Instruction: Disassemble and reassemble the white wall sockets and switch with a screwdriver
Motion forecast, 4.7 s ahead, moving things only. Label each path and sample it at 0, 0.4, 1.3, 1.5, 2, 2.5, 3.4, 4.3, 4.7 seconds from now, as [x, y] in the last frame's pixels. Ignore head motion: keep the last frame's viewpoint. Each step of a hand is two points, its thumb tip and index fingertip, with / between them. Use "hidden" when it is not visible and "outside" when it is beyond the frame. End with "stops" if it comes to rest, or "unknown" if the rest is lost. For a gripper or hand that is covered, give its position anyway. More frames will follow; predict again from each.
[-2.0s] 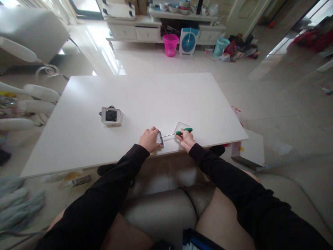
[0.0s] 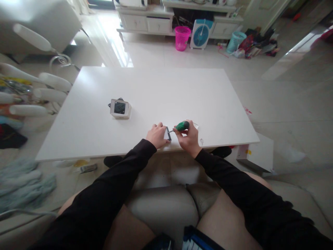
green-handled screwdriver: [181, 127] [181, 121] [187, 126] [184, 129] [192, 116] [199, 116] [190, 136] [186, 121] [186, 123]
white switch rocker cover: [166, 134] [166, 134] [166, 134] [166, 134] [166, 133] [160, 124] [167, 122] [171, 128] [169, 128]
left hand: [169, 141]/[166, 132] [168, 141]/[166, 132] [169, 142]/[166, 130] [169, 141]/[167, 129] [168, 139]/[166, 128] [162, 123]/[163, 125] [162, 123]/[164, 129] [168, 129]/[166, 132] [171, 129]/[168, 127]
right hand: [173, 129]/[179, 127] [175, 123]/[181, 122] [187, 123]/[188, 124] [183, 123]/[186, 125] [192, 112]/[196, 114] [197, 110]/[201, 111] [189, 139]/[186, 137] [174, 125]/[174, 122] [173, 128]/[174, 127]

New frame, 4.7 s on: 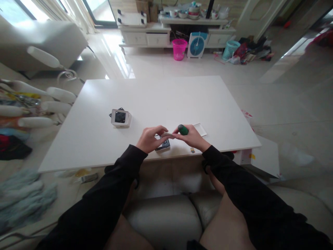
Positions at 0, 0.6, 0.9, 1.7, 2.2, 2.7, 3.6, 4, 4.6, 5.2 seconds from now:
green-handled screwdriver: [184, 131] [183, 133] [184, 133] [182, 134] [181, 142] [190, 123] [183, 126] [183, 128] [185, 126] [181, 131]
white switch rocker cover: [168, 135] [168, 133] [168, 135] hidden hidden [178, 141] stops
white switch rocker cover: hidden hidden hidden [158, 140] [159, 142] [162, 143] [164, 144] [164, 143] [164, 142] [167, 132]
left hand: [170, 136]/[167, 134] [169, 134]/[167, 131] [170, 135]/[167, 133] [160, 143]/[159, 135] [159, 149]/[158, 141] [163, 151]/[162, 142] [165, 152]/[164, 142] [165, 151]/[164, 142] [165, 149]/[165, 140] [170, 141]/[172, 129]
right hand: [171, 136]/[173, 135] [172, 135]/[171, 132] [172, 136]/[175, 136] [183, 134]/[181, 136] [181, 142]/[179, 142] [187, 116]/[190, 117] [181, 120]/[187, 123] [183, 120]/[187, 124] [187, 118]/[191, 122] [169, 136]/[172, 131]

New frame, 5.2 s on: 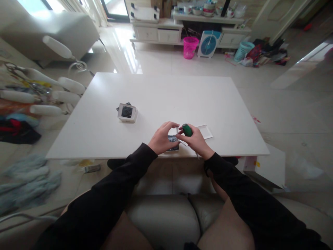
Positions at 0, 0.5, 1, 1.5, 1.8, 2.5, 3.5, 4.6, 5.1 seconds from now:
green-handled screwdriver: [188, 132] [193, 132] [191, 132] [191, 123] [186, 126] [183, 130] [180, 128] stops
white switch rocker cover: [173, 131] [181, 134] [186, 136] stops
left hand: [176, 141]/[179, 128] [168, 145]/[171, 134] [168, 151]/[171, 140] [169, 151]/[173, 140] [167, 151]/[172, 140] [167, 151]/[172, 140] [178, 137]/[183, 134] [179, 137]/[177, 133] [179, 136]/[179, 123]
right hand: [176, 135]/[179, 131] [189, 137]/[191, 134] [186, 134]/[188, 131] [190, 120]/[194, 112] [184, 126]/[187, 117] [176, 134]/[184, 125] [179, 132]/[177, 125] [176, 136]/[179, 126] [181, 132]/[179, 122]

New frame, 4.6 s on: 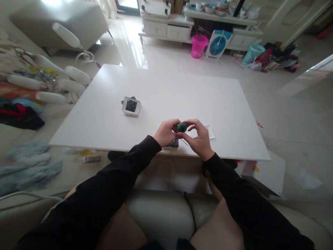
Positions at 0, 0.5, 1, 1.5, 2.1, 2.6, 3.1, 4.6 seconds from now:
green-handled screwdriver: [182, 128] [183, 127] [182, 127] [183, 127] [182, 126] [185, 127] [180, 125] [197, 121]
left hand: [182, 135]/[180, 131] [182, 133]/[183, 120] [180, 135]/[186, 121] [178, 136]/[186, 121] [177, 135]/[185, 123] [180, 136]/[186, 123] [181, 136]/[188, 125] [176, 137]/[175, 139]
right hand: [179, 132]/[183, 123] [185, 129]/[183, 120] [184, 130]/[184, 122] [181, 132]/[183, 122] [180, 132]/[185, 120] [179, 132]/[185, 120] [181, 131]/[185, 120] [194, 124]/[201, 116]

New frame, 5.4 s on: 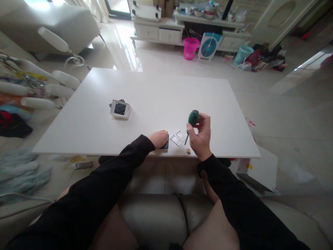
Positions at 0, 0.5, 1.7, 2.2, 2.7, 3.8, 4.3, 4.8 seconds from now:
green-handled screwdriver: [192, 122] [185, 128] [181, 136] [179, 137] [178, 126] [167, 125] [165, 127] [164, 129]
switch body with dark interior: [164, 144] [161, 144] [158, 141] [157, 142] [158, 143] [152, 144] stops
left hand: [169, 139]/[166, 139] [170, 133]/[166, 137] [161, 147]/[159, 132] [157, 152]/[155, 129] [153, 153]/[157, 138] [158, 123]/[162, 116] [165, 120]/[167, 116] [167, 122]/[168, 124]
right hand: [188, 125]/[194, 116] [179, 131]/[179, 125] [177, 139]/[178, 137] [176, 138]/[176, 136] [173, 127]/[174, 123] [164, 128]/[168, 120] [161, 131]/[164, 122] [159, 134]/[163, 124]

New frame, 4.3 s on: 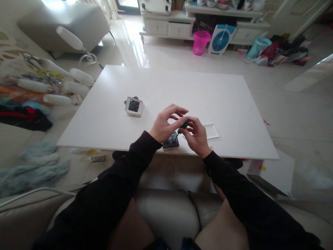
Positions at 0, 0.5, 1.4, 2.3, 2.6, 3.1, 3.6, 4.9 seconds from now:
green-handled screwdriver: [184, 125] [183, 127] [182, 126] [181, 126] [179, 128] [178, 126] [177, 123] [176, 124]
left hand: [186, 118]/[188, 114] [188, 120]/[189, 121] [186, 125]/[189, 122] [184, 124]/[188, 122] [182, 123]/[186, 122] [184, 124]/[180, 121] [187, 124]/[185, 123] [185, 122]/[180, 120]
right hand: [179, 129]/[183, 120] [178, 131]/[181, 122] [179, 132]/[181, 122] [175, 131]/[181, 126] [176, 146]/[174, 130] [175, 147]/[172, 137] [173, 146]/[174, 137] [172, 146]/[174, 137]

